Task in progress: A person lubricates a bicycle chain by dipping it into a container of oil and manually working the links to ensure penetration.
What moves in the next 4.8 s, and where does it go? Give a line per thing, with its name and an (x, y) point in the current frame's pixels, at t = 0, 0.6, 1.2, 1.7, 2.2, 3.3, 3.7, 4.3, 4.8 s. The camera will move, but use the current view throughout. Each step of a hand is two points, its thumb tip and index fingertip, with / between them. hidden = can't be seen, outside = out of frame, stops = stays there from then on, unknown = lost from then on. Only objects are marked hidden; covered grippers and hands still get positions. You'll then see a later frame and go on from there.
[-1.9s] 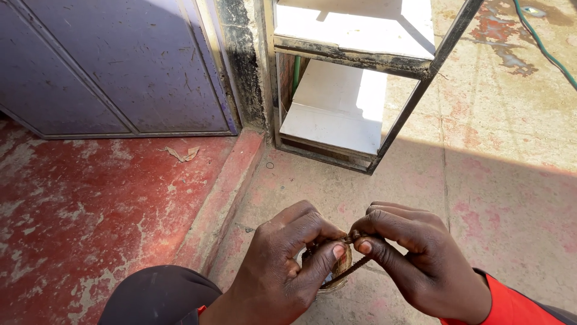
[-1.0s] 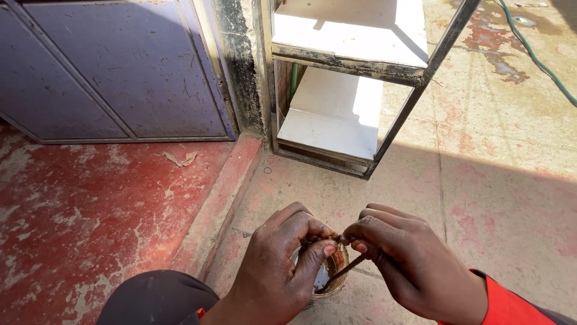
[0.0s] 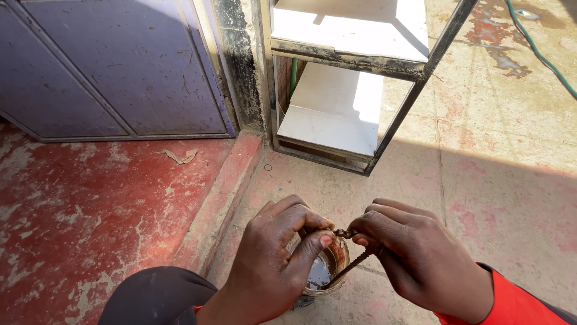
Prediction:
oily bicycle chain: (345, 237) (350, 257) (344, 227) (342, 231) (333, 234) (338, 241) (313, 264) (262, 295) (216, 229)
left hand: (326, 238)/(329, 238) (332, 249)/(334, 247) (318, 227)/(317, 229) (322, 231)/(319, 232) (324, 230)/(323, 231) (330, 242)/(331, 241) (323, 234)/(320, 235) (310, 222)/(316, 208) (287, 199)/(288, 191)
right hand: (367, 246)/(356, 241) (360, 257)/(346, 249) (352, 233)/(347, 241) (353, 235)/(347, 245) (347, 241)/(342, 257) (363, 241)/(350, 227) (341, 240)/(332, 245) (326, 223)/(319, 221) (331, 174)/(329, 180)

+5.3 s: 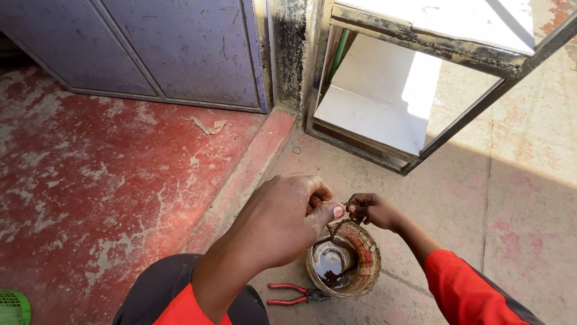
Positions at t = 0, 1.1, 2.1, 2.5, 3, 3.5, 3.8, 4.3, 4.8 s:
small orange striped rag: (209, 126) hidden (256, 159) (400, 220) (388, 181) (382, 214) (414, 193) (338, 164) (339, 175)
left hand: (333, 213)/(322, 210) (224, 149)/(228, 141) (242, 145)/(250, 140) (394, 198)/(384, 233) (385, 184)/(396, 184) (379, 193)/(406, 190) (393, 189)/(411, 190) (321, 146)/(342, 171) (334, 168)/(346, 174)
right hand: (350, 208)/(351, 215) (368, 207)/(368, 200) (472, 260)/(445, 266) (394, 323)/(366, 229) (457, 227)/(456, 258) (381, 233)/(388, 235) (434, 186)/(430, 202) outside/(339, 217) outside/(369, 189)

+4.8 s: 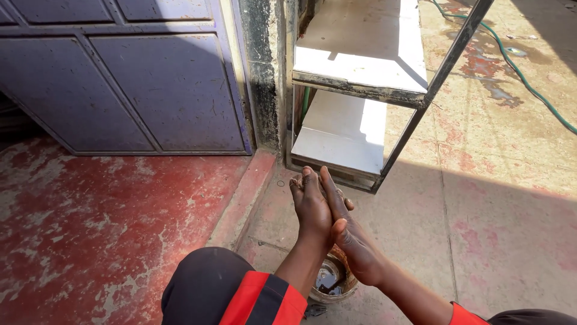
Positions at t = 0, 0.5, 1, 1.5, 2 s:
small orange striped rag: (310, 177) (310, 183) stops
left hand: (305, 171)/(314, 177) (324, 172)/(329, 155) (280, 156)/(320, 177) (359, 189)/(378, 179) (288, 158)/(314, 155)
right hand: (339, 220)/(321, 174) (308, 247)/(327, 173) (416, 172)/(351, 140) (382, 169)/(383, 128) (413, 207)/(365, 148)

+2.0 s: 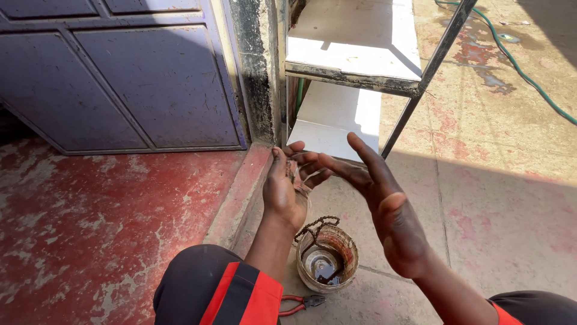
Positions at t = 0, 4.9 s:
small orange striped rag: (297, 177) (262, 200)
left hand: (272, 149)/(299, 144) (244, 156)/(268, 177)

